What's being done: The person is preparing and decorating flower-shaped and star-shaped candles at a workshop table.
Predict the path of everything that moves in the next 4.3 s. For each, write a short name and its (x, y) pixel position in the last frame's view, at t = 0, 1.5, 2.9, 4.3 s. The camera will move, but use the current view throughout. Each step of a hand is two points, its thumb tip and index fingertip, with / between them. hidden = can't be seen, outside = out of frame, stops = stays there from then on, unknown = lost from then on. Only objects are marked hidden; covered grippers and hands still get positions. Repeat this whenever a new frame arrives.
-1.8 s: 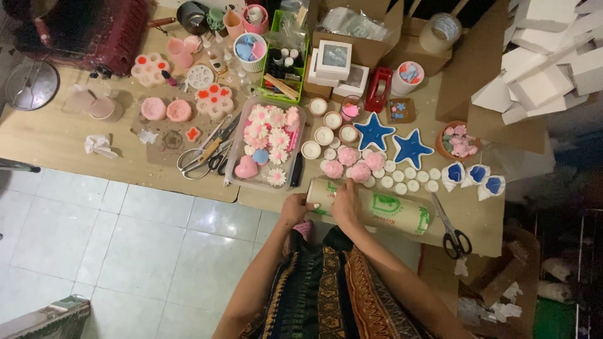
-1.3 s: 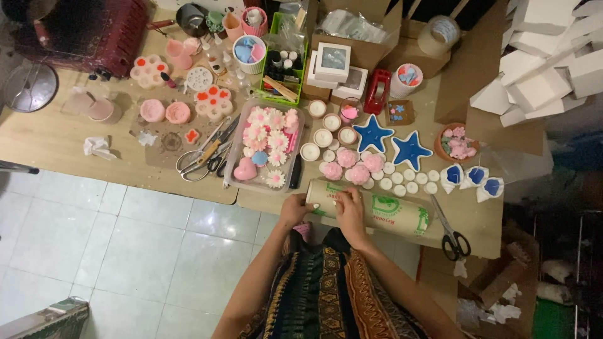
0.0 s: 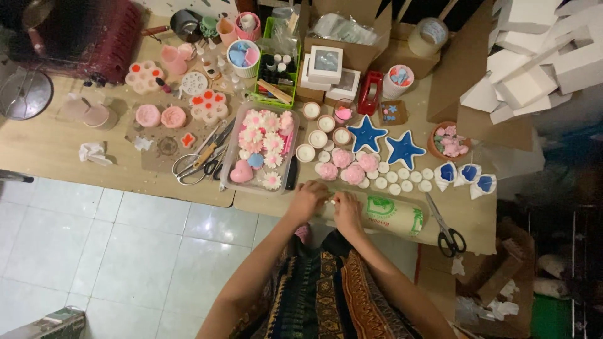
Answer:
roll of plastic wrap with green print: (366, 209) (359, 218) (341, 224) (362, 216)
white and pink daisy candle: (271, 180) (271, 180) (288, 164) (327, 196)
left hand: (321, 203)/(328, 196) (327, 208)/(335, 202) (317, 217)/(321, 216) (315, 179)/(334, 182)
right hand: (335, 203)/(336, 199) (401, 204)/(403, 203) (294, 161)/(286, 156) (337, 190)/(327, 186)

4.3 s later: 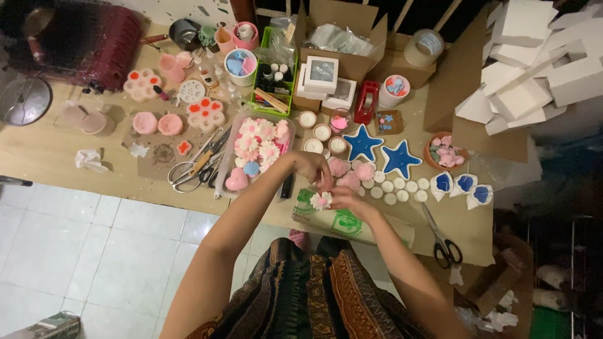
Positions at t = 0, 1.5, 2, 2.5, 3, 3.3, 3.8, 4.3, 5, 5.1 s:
black-handled scissors: (442, 242) (438, 232) (440, 258) (376, 261) (362, 249) (382, 242) (372, 236) (346, 230) (445, 235) (446, 231)
white and pink daisy candle: (321, 201) (319, 200) (325, 198) (326, 198) (322, 196) (323, 196) (323, 195) (325, 180) (387, 159) (395, 155)
left hand: (309, 183)/(328, 187) (314, 198)/(317, 194) (320, 197)/(324, 192) (318, 196)/(324, 192) (318, 195)/(323, 191) (318, 194)/(323, 190) (318, 194)/(324, 188) (319, 179)/(322, 176) (369, 161)/(368, 158) (375, 158)/(374, 155)
right hand: (332, 195)/(322, 190) (425, 223)/(427, 227) (435, 269)/(439, 271) (383, 262)/(369, 282) (365, 249)/(351, 260) (382, 255)/(394, 238) (377, 249)/(383, 228) (351, 244)/(357, 231) (435, 250)/(446, 247) (435, 243)/(446, 240)

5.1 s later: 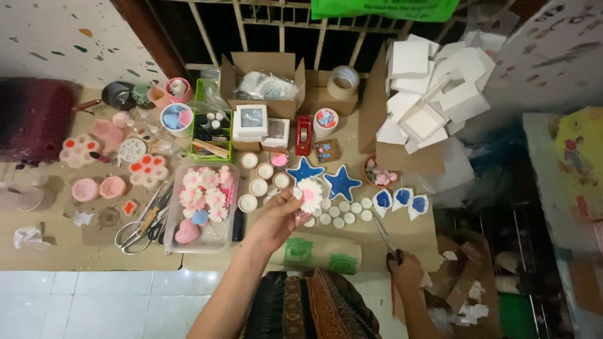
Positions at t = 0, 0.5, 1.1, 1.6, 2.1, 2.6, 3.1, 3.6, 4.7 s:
white and pink daisy candle: (308, 195) (315, 194) (332, 216) (335, 235) (329, 267) (317, 224) (316, 224) (326, 216) (328, 209)
left hand: (298, 198)/(298, 195) (305, 196)/(309, 190) (320, 212)/(330, 209) (327, 230)/(336, 229) (318, 248)/(343, 248) (315, 228)/(315, 213) (316, 228)/(314, 212) (327, 221)/(325, 206) (324, 213)/(308, 167)
right hand: (392, 258)/(402, 253) (334, 215)/(329, 202) (340, 212)/(340, 202) (342, 221)/(337, 208) (337, 257)/(335, 243) (354, 219)/(354, 210) (350, 216)/(352, 217) (328, 209)/(330, 202) (339, 213)/(338, 203)

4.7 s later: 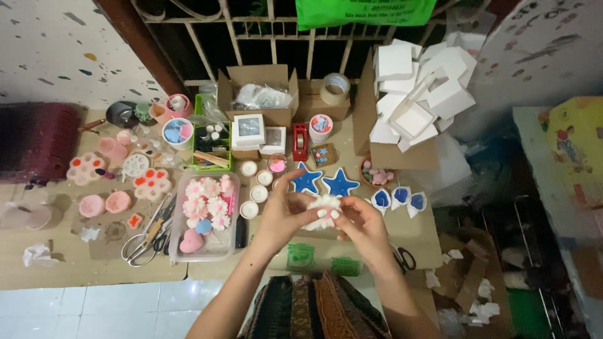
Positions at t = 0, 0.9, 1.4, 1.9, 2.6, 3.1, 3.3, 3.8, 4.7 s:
white and pink daisy candle: (324, 212) (319, 211) (321, 216) (313, 226) (289, 228) (289, 229) (289, 230) (288, 225) (187, 226)
left hand: (321, 216)/(303, 172) (320, 218)/(308, 178) (313, 225)/(316, 180) (306, 230)/(312, 212) (280, 227)/(293, 211) (280, 229)/(295, 214) (281, 229)/(295, 215) (286, 225)/(285, 212) (191, 227)/(179, 224)
right hand: (336, 216)/(334, 206) (339, 186)/(344, 186) (325, 208)/(313, 202) (311, 227)/(303, 231) (307, 223)/(298, 212) (306, 223)/(303, 213) (303, 226)/(302, 217) (304, 239)/(300, 222) (354, 247)/(356, 243)

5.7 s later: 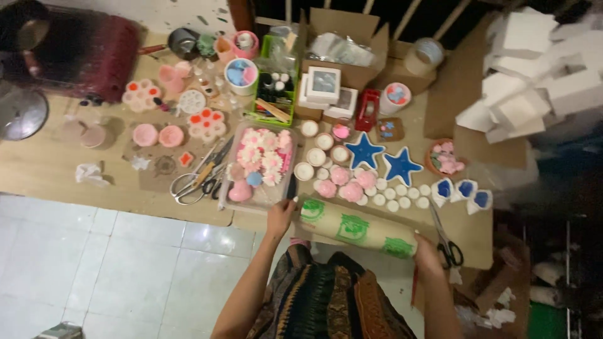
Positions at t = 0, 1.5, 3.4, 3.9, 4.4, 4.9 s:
roll of plastic wrap with green print: (356, 227) (357, 233) hidden hidden (319, 230) (350, 227)
small blue flower candle: (253, 178) (253, 178) (257, 183) (257, 193) (259, 196) (323, 183)
left hand: (290, 199)/(290, 203) (359, 244)/(353, 224) unknown
right hand: (415, 231)/(412, 233) (370, 227)/(371, 225) (257, 192)/(259, 179) (259, 200)/(262, 184) (260, 199)/(265, 194) (334, 182)/(327, 179)

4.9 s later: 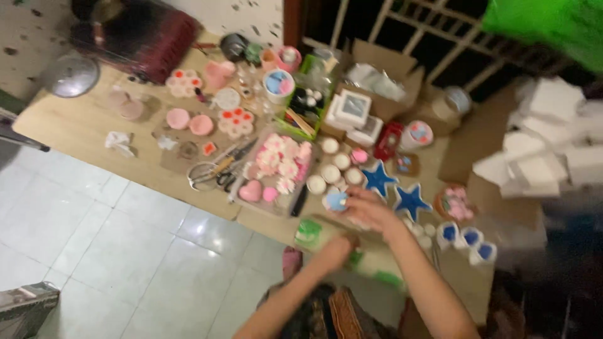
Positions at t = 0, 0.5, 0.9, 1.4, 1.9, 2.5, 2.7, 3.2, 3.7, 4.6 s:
black-handled scissors: (436, 259) (436, 259) (436, 259) (436, 259) (436, 259) (436, 259) (437, 296) (420, 329) (390, 311) (400, 282)
small blue flower candle: (336, 200) (365, 241) (361, 245) (365, 246) (359, 247) (359, 248) (357, 256) (362, 249) (363, 245) (369, 247)
left hand: (349, 260)/(356, 246) (362, 244)/(364, 240) (361, 242)/(363, 238) (357, 224)/(358, 224) (349, 228)/(354, 223) (354, 246)/(355, 244) (352, 252)/(354, 249) (359, 245)/(357, 242) (358, 241)/(356, 239) (362, 245)/(365, 242)
right hand: (347, 201)/(340, 197) (368, 239)/(362, 232) (368, 242)/(362, 235) (365, 253)/(366, 228) (359, 252)/(359, 239) (415, 264)/(418, 259) (441, 306)/(451, 309) outside (414, 324)/(386, 329) (411, 309)/(423, 292)

